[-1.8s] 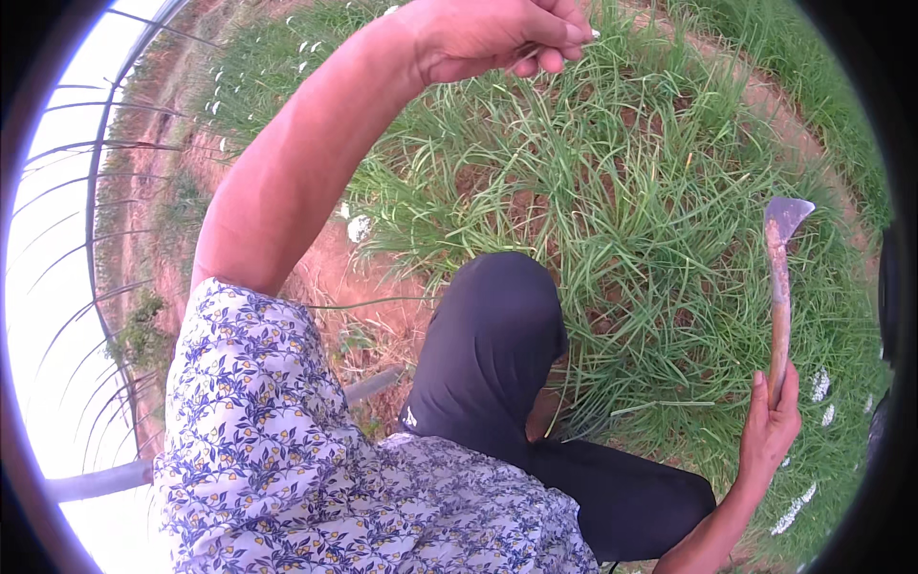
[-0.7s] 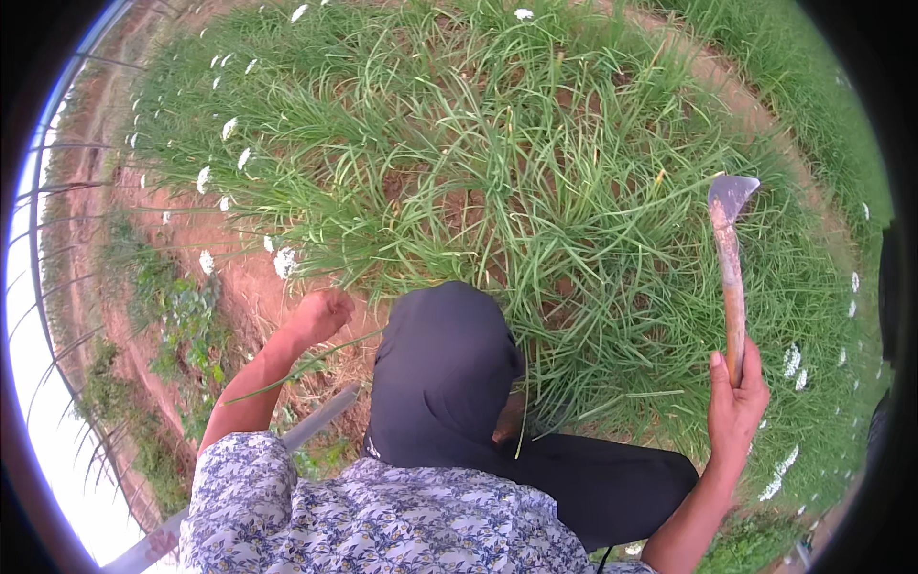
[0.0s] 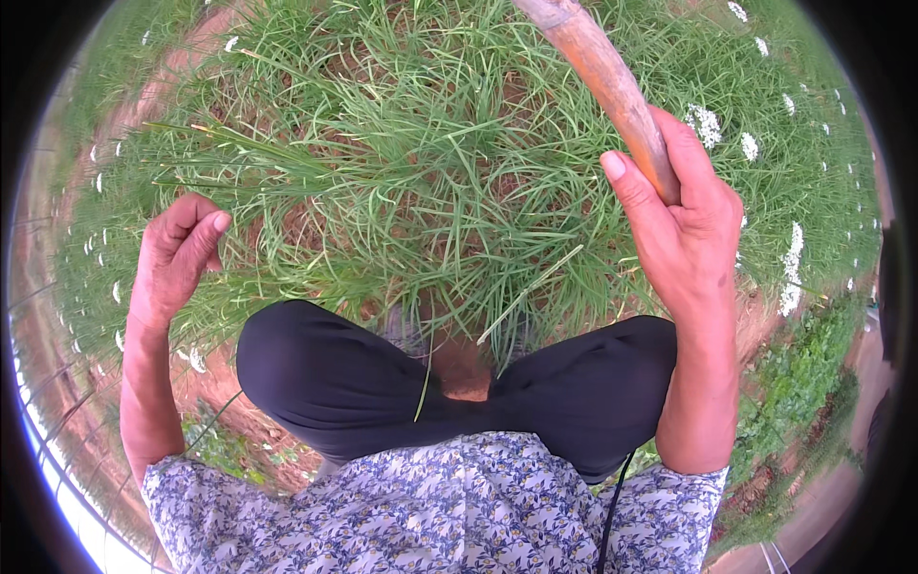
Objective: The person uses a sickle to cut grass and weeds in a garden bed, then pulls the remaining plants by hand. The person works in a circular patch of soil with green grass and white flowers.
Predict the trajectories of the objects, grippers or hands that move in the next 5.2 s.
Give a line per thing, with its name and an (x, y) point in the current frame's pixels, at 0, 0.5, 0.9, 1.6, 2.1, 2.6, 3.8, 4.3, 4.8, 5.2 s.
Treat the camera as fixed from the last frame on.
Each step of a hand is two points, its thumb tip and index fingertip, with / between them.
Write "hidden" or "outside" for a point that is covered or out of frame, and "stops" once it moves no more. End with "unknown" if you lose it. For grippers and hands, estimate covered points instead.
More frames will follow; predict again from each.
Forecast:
sickle with wooden handle: (610, 79) (561, 50) (607, 73) (580, 66) (495, 125) (515, 252) (728, 542) (784, 481) (850, 370) (815, 367)
left hand: (224, 218)/(218, 230) (266, 64)/(237, 52) (487, 96)/(494, 83) (528, 59)/(523, 65) (534, 49)/(524, 53) (371, 215)/(367, 222) (664, 567)/outside (757, 456)/(738, 468) (852, 354)/(842, 361) (845, 310)/(840, 311)
right hand: (612, 158)/(635, 116) (607, 155)/(632, 113) (615, 136)/(648, 94) (598, 132)/(627, 85) (561, 222)/(582, 132) (565, 315)/(592, 241) outside (771, 528)/(768, 520) (848, 412)/(844, 413) (816, 394)/(814, 396)

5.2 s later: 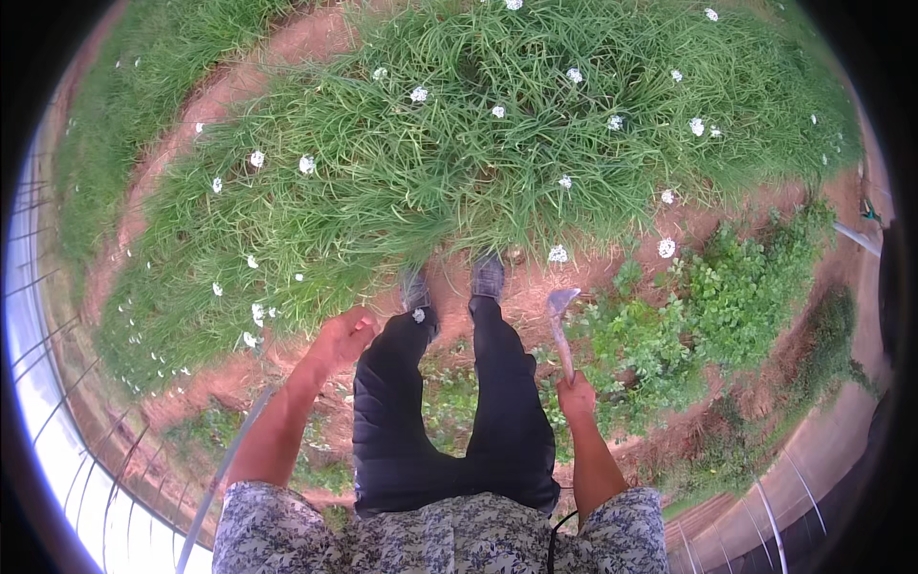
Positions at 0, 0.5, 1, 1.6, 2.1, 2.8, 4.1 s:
sickle with wooden handle: (562, 344) (601, 293) hidden hidden hidden hidden hidden
left hand: (374, 328)/(373, 327) (468, 282)/(472, 271) (444, 258)/(443, 247) (441, 183)/(447, 175) (430, 200)/(430, 192) (457, 234)/(462, 223) (459, 174)/(461, 171)
right hand: (558, 377)/(569, 378) (566, 318)/(571, 318) (587, 261)/(587, 264) (466, 218)/(463, 209) (485, 223)/(499, 221) (485, 208)/(480, 198) (495, 222)/(503, 224)

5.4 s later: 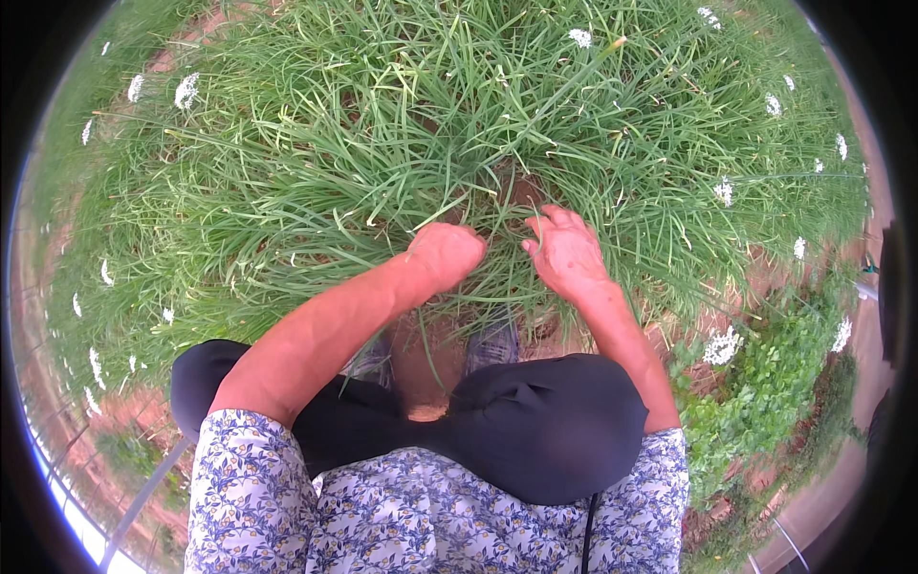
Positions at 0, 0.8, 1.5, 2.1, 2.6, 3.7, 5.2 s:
picked green chive stalks: hidden hidden hidden hidden (493, 188) (553, 214) (550, 224)
left hand: (455, 261)/(464, 251) (455, 285)/(460, 275) (449, 285)/(454, 279) (458, 281)/(462, 275) (457, 285)/(461, 280) (507, 211)/(508, 203) (488, 189)/(486, 189)
right hand: (531, 241)/(533, 224) (490, 196)/(489, 188) (479, 194)/(474, 200) (478, 195)/(479, 197) (480, 197)/(480, 202) (553, 196)/(546, 209) (543, 214)/(538, 226)

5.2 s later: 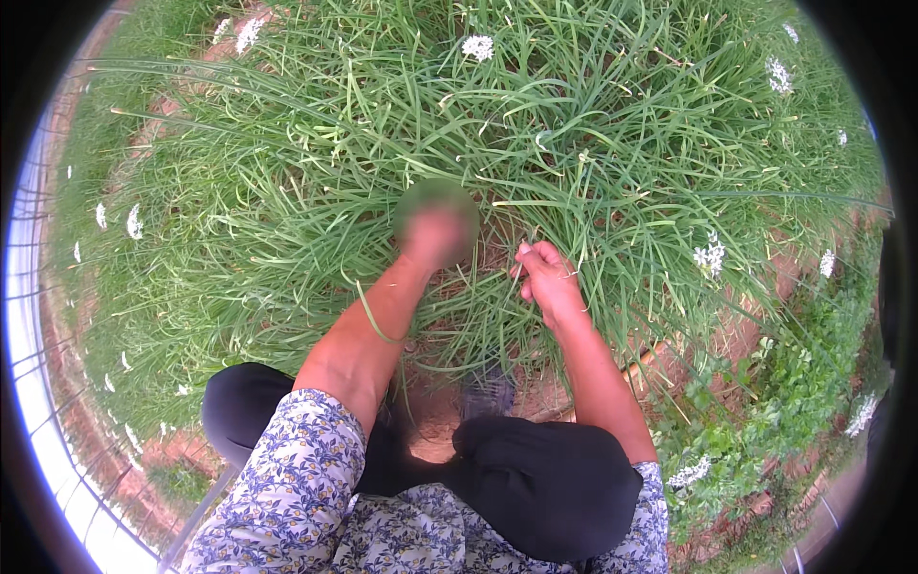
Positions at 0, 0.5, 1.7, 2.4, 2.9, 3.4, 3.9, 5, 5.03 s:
picked green chive stalks: (525, 255) (516, 258) (422, 263) (339, 392) (283, 341) (354, 251) (397, 277) (347, 274) (345, 280)
left hand: (461, 220)/(459, 220) (501, 263)/(498, 261) (290, 344)/(286, 329) (270, 243)/(275, 231) (366, 287)/(375, 221) (380, 352)/(401, 326) (251, 152)/(265, 158) (332, 295)/(319, 272) (332, 295)/(320, 272)
right hand: (514, 246)/(513, 259) (515, 242)/(509, 257) (390, 284)/(426, 292) (344, 407)/(356, 386) (274, 368)/(285, 338) (345, 260)/(365, 252) (399, 292)/(410, 286) (355, 288)/(355, 265) (351, 291)/(350, 269)

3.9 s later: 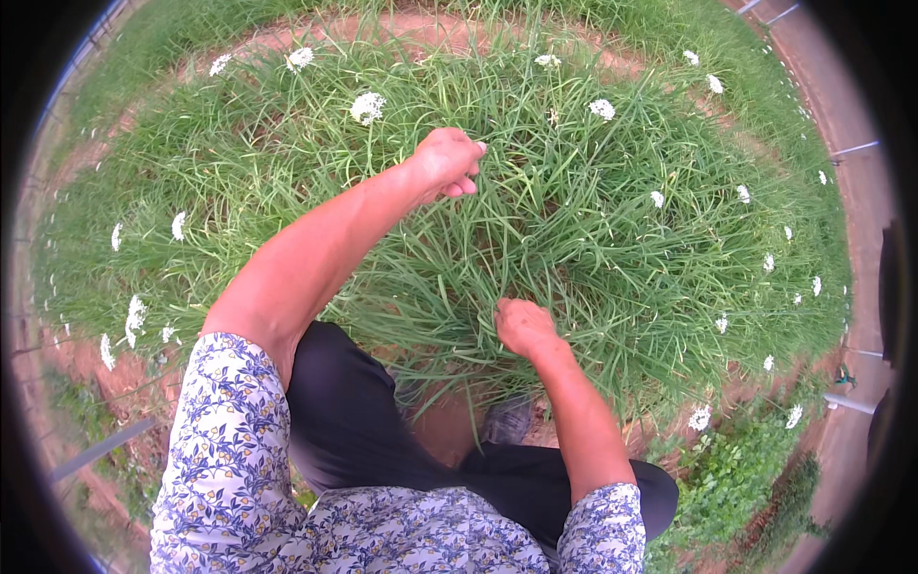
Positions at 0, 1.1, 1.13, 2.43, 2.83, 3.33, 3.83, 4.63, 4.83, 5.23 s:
picked green chive stalks: (501, 304) (483, 283) (481, 286) (557, 307) (560, 297) (580, 310) (592, 323) (594, 349) (599, 358) (601, 373)
left hand: (482, 150)/(475, 160) (428, 294)/(415, 270) (428, 295)/(415, 271) (418, 270)/(432, 245) (426, 253)/(425, 235) (445, 232)/(450, 221) (412, 217)/(410, 214) (431, 189)/(428, 189) stops
right hand: (502, 316)/(502, 316) (489, 295)/(490, 279) (487, 296)/(487, 280) (561, 318)/(556, 300) (561, 304)/(554, 292) (573, 315)/(565, 300) (588, 324)/(577, 311) (592, 350)/(585, 339) (593, 361)/(584, 351) (597, 375)/(588, 361)

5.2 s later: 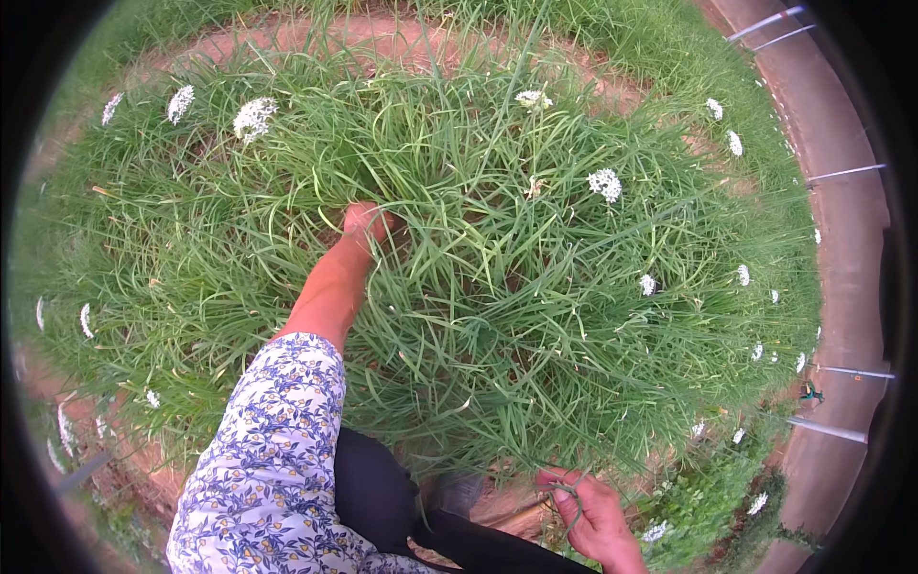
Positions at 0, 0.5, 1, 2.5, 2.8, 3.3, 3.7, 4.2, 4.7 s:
handful of pulled weeds: hidden hidden hidden (114, 149) hidden (103, 471) (122, 484) hidden hidden
left hand: (380, 223)/(377, 224) (381, 228)/(379, 228) (374, 272)/(367, 264) (88, 211)/(123, 236) unknown
right hand: (555, 491)/(546, 473) (563, 494)/(556, 477) (557, 491)/(549, 471) (448, 339)/(496, 230) (475, 304)/(494, 234) (484, 304)/(491, 258) (427, 377)/(426, 339) (420, 421)/(420, 374) (390, 443)/(390, 401)

